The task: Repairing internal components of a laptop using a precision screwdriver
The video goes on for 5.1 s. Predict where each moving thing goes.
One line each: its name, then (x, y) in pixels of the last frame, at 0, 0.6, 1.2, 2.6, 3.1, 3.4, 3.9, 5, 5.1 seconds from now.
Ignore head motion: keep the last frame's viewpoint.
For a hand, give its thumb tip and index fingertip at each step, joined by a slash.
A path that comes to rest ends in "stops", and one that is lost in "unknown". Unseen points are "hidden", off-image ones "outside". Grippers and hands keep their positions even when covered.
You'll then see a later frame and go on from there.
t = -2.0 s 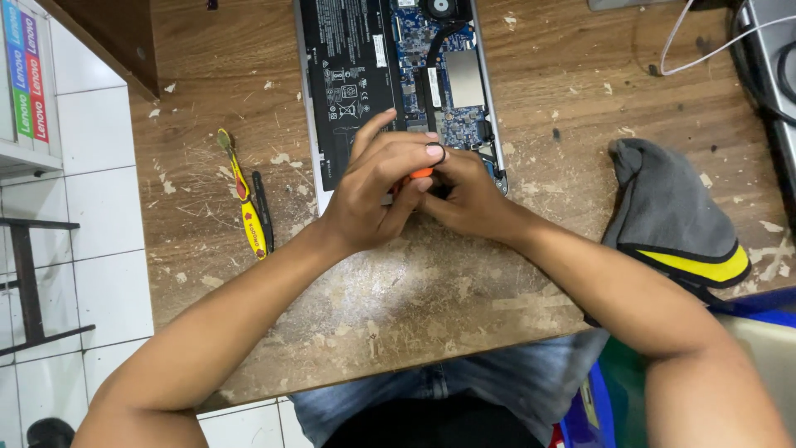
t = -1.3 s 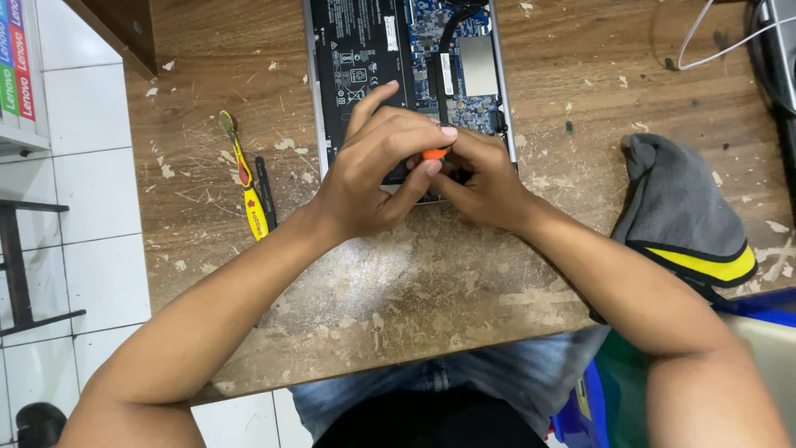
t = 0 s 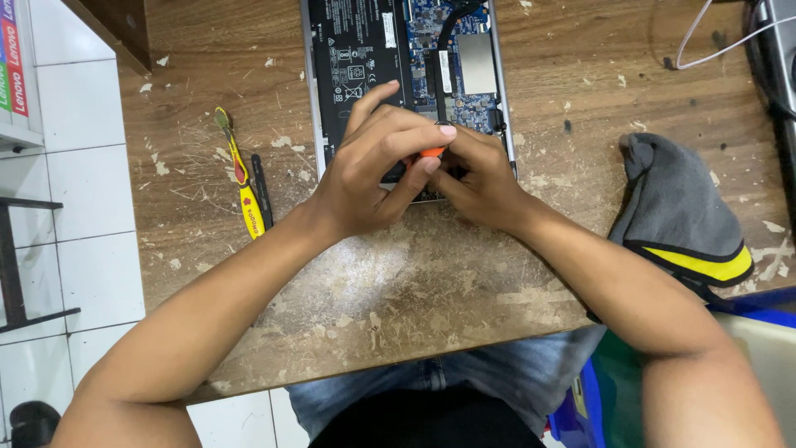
orange and black precision screwdriver: (430, 153) (427, 158) (419, 162) (413, 169) (416, 172) (424, 164) (420, 165) (427, 168) (428, 165)
left hand: (434, 158)/(446, 136) (446, 165)/(439, 141) (439, 166)/(435, 149) (441, 188)/(425, 154) (447, 177)/(431, 151) (421, 166)/(440, 151) (429, 176)/(432, 150) (448, 179)/(442, 149) (438, 178)/(445, 149)
right hand: (421, 161)/(420, 151) (413, 163)/(423, 163) (413, 177)/(415, 168) (422, 183)/(409, 151) (426, 174)/(416, 166) (418, 181)/(413, 166) (422, 175)/(409, 162) (421, 174)/(413, 166) (428, 177)/(416, 163)

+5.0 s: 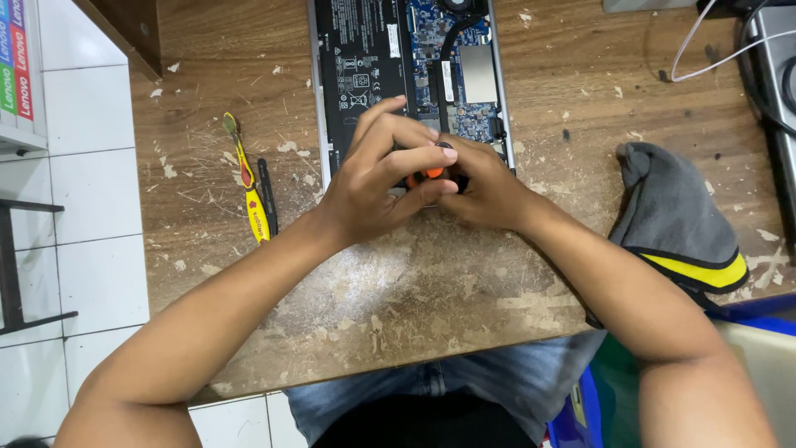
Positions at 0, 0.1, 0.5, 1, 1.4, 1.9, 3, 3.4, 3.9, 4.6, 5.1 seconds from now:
left hand: (451, 184)/(447, 155) (442, 183)/(449, 155) (450, 178)/(448, 156) (430, 168)/(448, 151) (429, 164)/(450, 149) (429, 166)/(451, 147) (428, 166)/(449, 151) (428, 167)/(448, 148) (426, 165)/(447, 148) (451, 184)/(438, 153) (450, 180)/(441, 160)

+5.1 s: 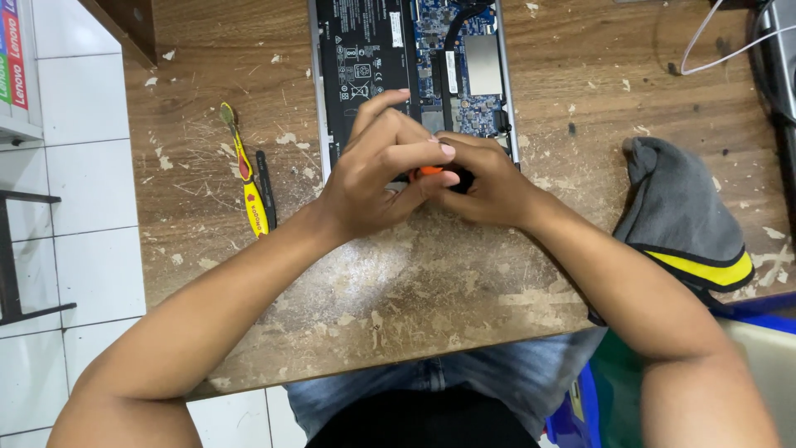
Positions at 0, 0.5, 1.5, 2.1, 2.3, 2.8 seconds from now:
left hand: (454, 175)/(445, 154) (439, 170)/(444, 153) (455, 177)/(443, 150) (454, 176)/(446, 149) (427, 169)/(444, 148) (452, 179)/(451, 150)

